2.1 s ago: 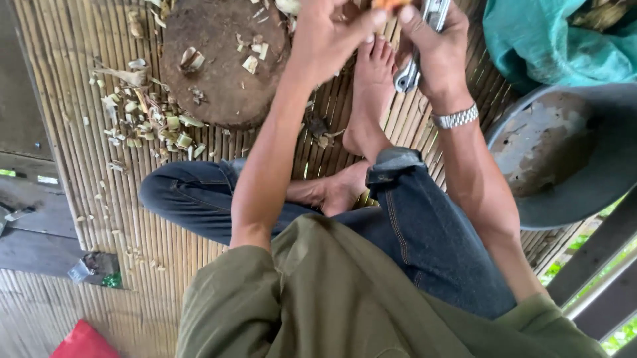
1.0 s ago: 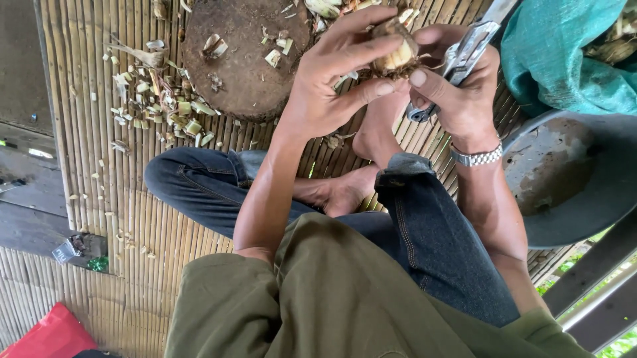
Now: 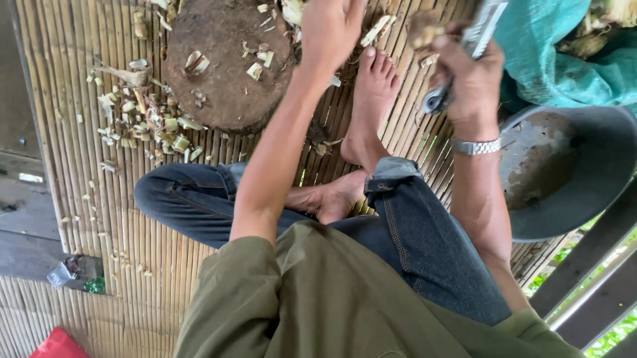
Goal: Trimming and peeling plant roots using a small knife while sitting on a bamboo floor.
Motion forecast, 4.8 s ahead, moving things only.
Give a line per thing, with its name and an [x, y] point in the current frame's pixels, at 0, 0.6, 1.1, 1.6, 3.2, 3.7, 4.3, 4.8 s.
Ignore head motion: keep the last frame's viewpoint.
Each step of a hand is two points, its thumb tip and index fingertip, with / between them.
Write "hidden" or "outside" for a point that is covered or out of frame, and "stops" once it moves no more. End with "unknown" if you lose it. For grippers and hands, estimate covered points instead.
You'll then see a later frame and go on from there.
silver utility knife: [474, 42] [510, 46] [432, 40] [422, 52] [435, 43] [542, 31] [411, 34] [269, 92]
short brown root with pale stem: hidden hidden hidden hidden hidden hidden [300, 11] [226, 101]
left hand: [372, 13]/[377, 1] [395, 10]/outside [408, 58]/[395, 47] [402, 72]/[396, 32] [362, 31]/[362, 11] unknown
right hand: [437, 45]/[448, 30] [508, 24]/[499, 27] [418, 34]/[415, 33] [421, 42]/[403, 48] [412, 42]/[415, 39] [545, 8]/[539, 5] [394, 28]/[390, 17] [278, 108]/[264, 73]

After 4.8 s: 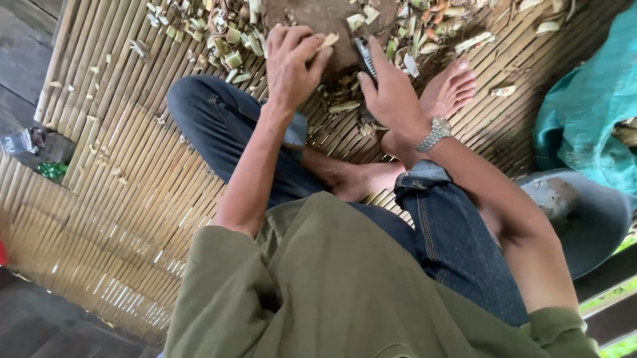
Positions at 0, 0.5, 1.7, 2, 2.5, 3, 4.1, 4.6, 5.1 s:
silver utility knife: [366, 58] [348, 56] [354, 73] [362, 73] [372, 70] [398, 58] [436, 63] [441, 65] [397, 59]
short brown root with pale stem: [322, 44] [319, 49] [324, 45] [314, 37] [311, 49] [359, 62] [394, 71] [395, 72] [351, 58]
left hand: [326, 47]/[321, 34] [329, 45]/[328, 41] [329, 45]/[327, 44] [319, 39]/[315, 31] [323, 50]/[315, 39] [349, 72]/[355, 47] [403, 78]/[401, 58] [371, 81]/[398, 48] [353, 70]/[361, 44]
right hand: [366, 76]/[373, 38] [350, 76]/[350, 34] [359, 92]/[355, 52] [366, 88]/[362, 51] [375, 84]/[380, 43] [372, 83]/[375, 57] [394, 87]/[408, 62] [397, 88]/[412, 69] [382, 80]/[388, 51]

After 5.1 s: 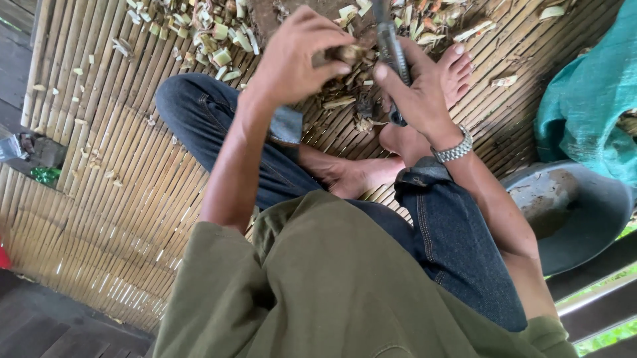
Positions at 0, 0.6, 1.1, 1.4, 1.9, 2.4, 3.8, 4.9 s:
silver utility knife: [391, 55] [358, 55] [350, 51] [349, 52] [348, 50] [348, 50] stops
short brown root with pale stem: [343, 55] [316, 40] [318, 42] [317, 43] [318, 41] stops
left hand: [346, 67]/[353, 39] [317, 59]/[324, 31] [319, 59]/[325, 31] [318, 59]/[324, 32] [320, 59]/[324, 31] [321, 61]/[327, 33] stops
right hand: [376, 76]/[382, 46] [359, 64]/[362, 47] [352, 58]/[354, 42] [350, 59]/[354, 46] [349, 58]/[353, 44] [351, 56]/[356, 48] [361, 58]/[366, 50] [357, 57]/[364, 53]

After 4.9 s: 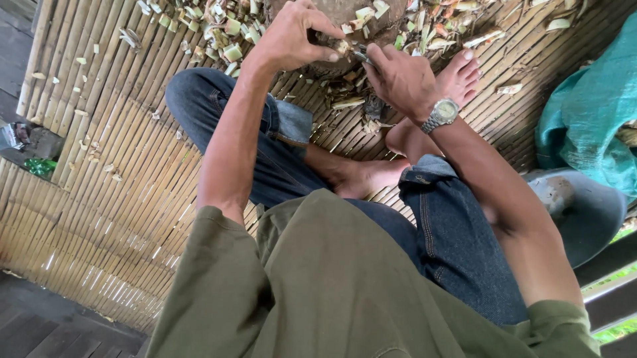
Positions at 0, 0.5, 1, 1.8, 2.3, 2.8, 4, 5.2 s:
silver utility knife: [363, 56] [369, 61] [362, 55] [441, 41] outside [578, 61] [406, 24] [385, 32]
short brown root with pale stem: [334, 44] [334, 44] [335, 44] [403, 39] [636, 57] hidden hidden hidden
orange-tan root piece: hidden hidden hidden hidden hidden hidden [378, 26] [357, 20]
left hand: [334, 64]/[343, 34] [335, 65]/[343, 35] [335, 64]/[342, 33] [401, 50]/[403, 29] unknown
right hand: [368, 59]/[375, 55] [372, 65]/[377, 58] [366, 60]/[372, 55] [416, 40]/[418, 31] [633, 61]/[623, 65] [589, 39]/[592, 37] [390, 36]/[390, 25] [385, 56]/[392, 13]

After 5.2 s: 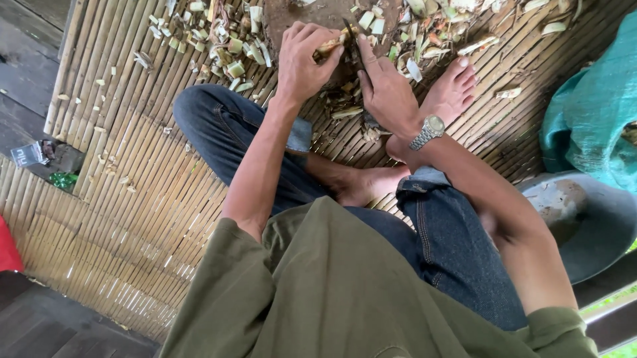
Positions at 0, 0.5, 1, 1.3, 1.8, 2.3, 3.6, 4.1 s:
silver utility knife: [359, 54] [356, 50] [361, 62] [361, 75] [376, 69] [377, 86] [349, 82] [358, 81]
orange-tan root piece: [332, 44] [333, 44] [334, 41] [325, 55] [328, 60] [327, 62] [320, 62] [325, 59]
left hand: [339, 50]/[340, 35] [344, 49]/[343, 37] [342, 45]/[345, 34] [335, 57]/[337, 43] [329, 66]/[322, 44] [307, 65]/[338, 53] [322, 76]/[317, 56] [323, 75]/[317, 54]
right hand: [362, 75]/[364, 36] [360, 71]/[364, 33] [361, 79]/[362, 39] [366, 91]/[364, 51] [375, 89]/[378, 46] [378, 103]/[373, 63] [347, 89]/[356, 82] [354, 85]/[361, 80]

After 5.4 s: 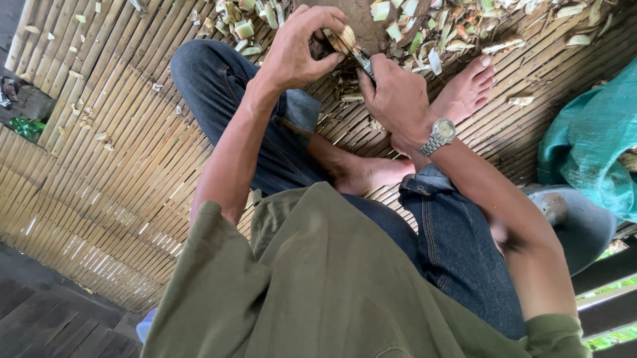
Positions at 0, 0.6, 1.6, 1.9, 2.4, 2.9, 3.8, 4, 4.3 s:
left hand: [337, 56]/[339, 33] [336, 57]/[338, 34] [340, 54]/[341, 34] [339, 56]/[341, 35] [338, 53]/[340, 32] [342, 53]/[341, 31] [339, 57]/[341, 34] [338, 52]/[344, 24] [341, 53]/[350, 17]
right hand: [363, 70]/[376, 71] [362, 69]/[374, 65] [369, 70]/[381, 70] [367, 73]/[378, 75] [368, 75]/[377, 73] [369, 71]/[378, 72] [368, 83]/[380, 87] [363, 70]/[372, 80] [363, 72]/[373, 74]

